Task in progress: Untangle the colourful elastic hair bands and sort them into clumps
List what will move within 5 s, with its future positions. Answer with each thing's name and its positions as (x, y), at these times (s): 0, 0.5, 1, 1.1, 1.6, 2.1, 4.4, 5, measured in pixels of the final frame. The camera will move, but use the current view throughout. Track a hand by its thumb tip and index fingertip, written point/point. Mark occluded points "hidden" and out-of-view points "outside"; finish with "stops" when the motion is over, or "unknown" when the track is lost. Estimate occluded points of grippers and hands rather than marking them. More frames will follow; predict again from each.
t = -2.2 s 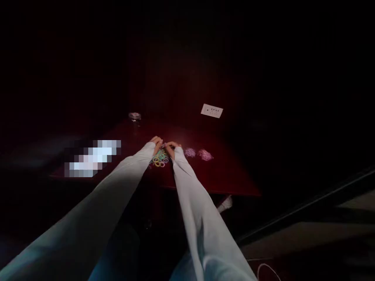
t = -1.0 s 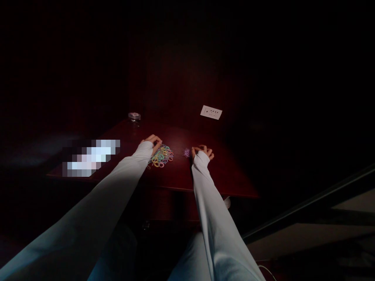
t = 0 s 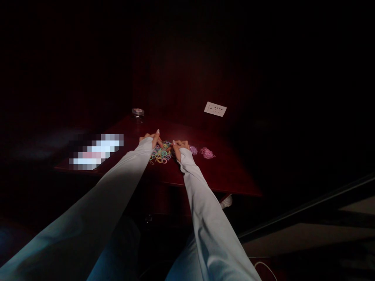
left hand: (159, 131)/(161, 145) (162, 133)/(162, 147) (163, 136)/(161, 147) (162, 136)/(161, 147) (162, 135)/(160, 147) (159, 134)/(162, 145) (142, 124)/(149, 135) (142, 124)/(148, 135)
right hand: (171, 141)/(164, 148) (168, 144)/(164, 153) (168, 147)/(167, 151) (167, 149)/(167, 150) (164, 147)/(165, 149) (190, 141)/(189, 142) (154, 152)/(153, 150) (150, 153)/(152, 154)

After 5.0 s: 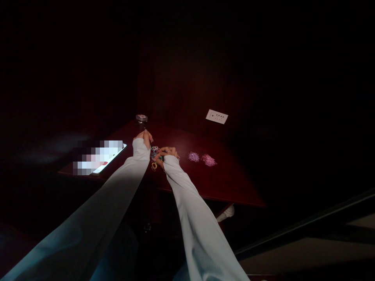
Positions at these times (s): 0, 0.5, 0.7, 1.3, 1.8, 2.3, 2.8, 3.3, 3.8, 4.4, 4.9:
purple hair band: hidden (161, 148) (166, 148) (168, 146) (165, 146) (167, 147) (167, 147) (169, 146) (168, 145) (167, 146) (172, 146)
left hand: (144, 130)/(150, 141) (159, 137)/(157, 148) (167, 142)/(161, 152) (165, 141)/(161, 150) (165, 141)/(162, 149) (166, 143)/(162, 150) (166, 142)/(163, 149) (168, 142)/(165, 150) (168, 142)/(165, 150) (167, 142)/(163, 150) (164, 143)/(161, 150)
right hand: (151, 159)/(153, 159) (161, 147)/(161, 150) (165, 147)/(165, 149) (170, 145)/(169, 147) (165, 146)/(165, 150) (166, 145)/(167, 148) (167, 145)/(167, 148) (171, 143)/(169, 147) unknown

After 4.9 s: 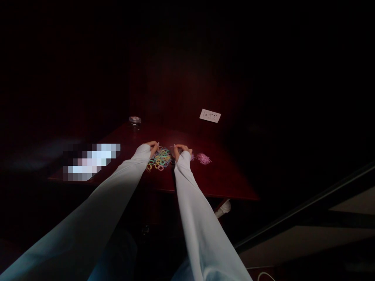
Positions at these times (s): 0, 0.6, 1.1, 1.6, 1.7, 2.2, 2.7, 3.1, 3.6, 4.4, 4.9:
pile of multicoloured hair bands: (159, 159) (159, 159) (159, 159) (159, 159) (159, 159) (160, 158) (159, 160) (157, 161) (167, 165) (165, 162) (164, 163)
purple hair band: (167, 147) (189, 155) hidden hidden hidden hidden hidden hidden hidden hidden hidden
left hand: (159, 144)/(157, 151) (157, 141)/(154, 150) (147, 133)/(149, 146) (152, 143)/(154, 146) (155, 144)/(157, 147) (153, 149)/(158, 146) (154, 147)/(158, 146) (160, 147)/(162, 147) (162, 152)/(157, 152) (159, 151)/(160, 151) (153, 150)/(154, 149)
right hand: (175, 146)/(173, 148) (190, 151)/(189, 151) (146, 170)/(148, 155) (178, 153)/(171, 149) (178, 155)/(171, 150) (174, 155)/(169, 151) (170, 156)/(165, 148) (166, 155)/(160, 145) (165, 154)/(160, 147) (173, 153)/(166, 150) (167, 157)/(164, 156)

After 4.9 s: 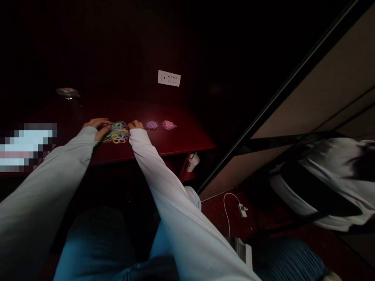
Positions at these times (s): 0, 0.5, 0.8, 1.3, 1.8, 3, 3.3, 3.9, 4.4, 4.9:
left hand: (108, 125)/(111, 124) (119, 139)/(106, 124) (122, 140)/(112, 125) (128, 143)/(121, 128) (125, 138)/(124, 130) (90, 124)/(101, 125) (93, 114)/(104, 120) (92, 113)/(95, 119) (104, 116)/(106, 113) (102, 117)/(104, 122)
right hand: (128, 129)/(125, 129) (133, 136)/(134, 129) (137, 136)/(136, 132) (133, 139)/(126, 132) (129, 140)/(124, 131) (136, 127)/(134, 129) (137, 124)/(133, 126) (126, 119)/(125, 122) (140, 110)/(137, 114) (128, 113)/(125, 118)

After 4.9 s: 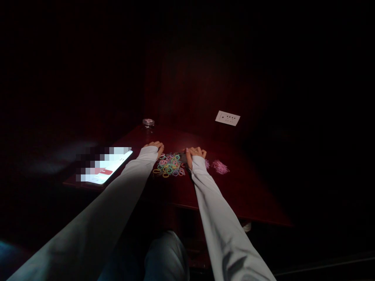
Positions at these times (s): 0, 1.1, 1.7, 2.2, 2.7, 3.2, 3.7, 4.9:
left hand: (162, 147)/(162, 151) (165, 152)/(163, 153) (164, 153)/(158, 155) (163, 148)/(160, 154) (164, 143)/(163, 150) (163, 143)/(163, 149) (166, 144)/(164, 151) (176, 147)/(175, 152)
right hand: (185, 149)/(179, 151) (174, 154)/(172, 160) (181, 148)/(175, 152) (170, 151)/(172, 154) (168, 154)/(170, 157) (172, 148)/(172, 151) (166, 156)/(167, 158) (177, 141)/(174, 144)

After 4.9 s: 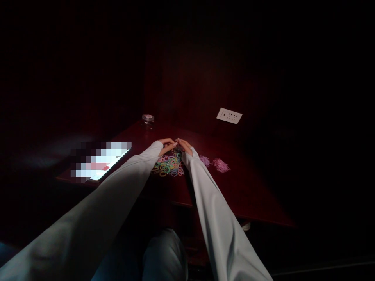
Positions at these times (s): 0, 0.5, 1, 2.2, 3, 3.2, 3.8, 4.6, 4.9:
pink hair band: (177, 143) (175, 143) (226, 162) hidden hidden hidden hidden hidden hidden
left hand: (176, 143)/(175, 148) (176, 143)/(173, 151) (175, 145)/(172, 153) (166, 137)/(163, 146) (171, 153)/(172, 152) (169, 153)/(170, 153) (168, 150)/(167, 151) (167, 151)/(170, 150) (170, 148)/(172, 150)
right hand: (177, 137)/(174, 140) (177, 137)/(175, 140) (226, 156)/(226, 162) (178, 146)/(178, 149) (179, 152)/(178, 154) (178, 153)/(178, 154) (177, 155)/(176, 154) (177, 153)/(178, 155) (176, 150)/(176, 153)

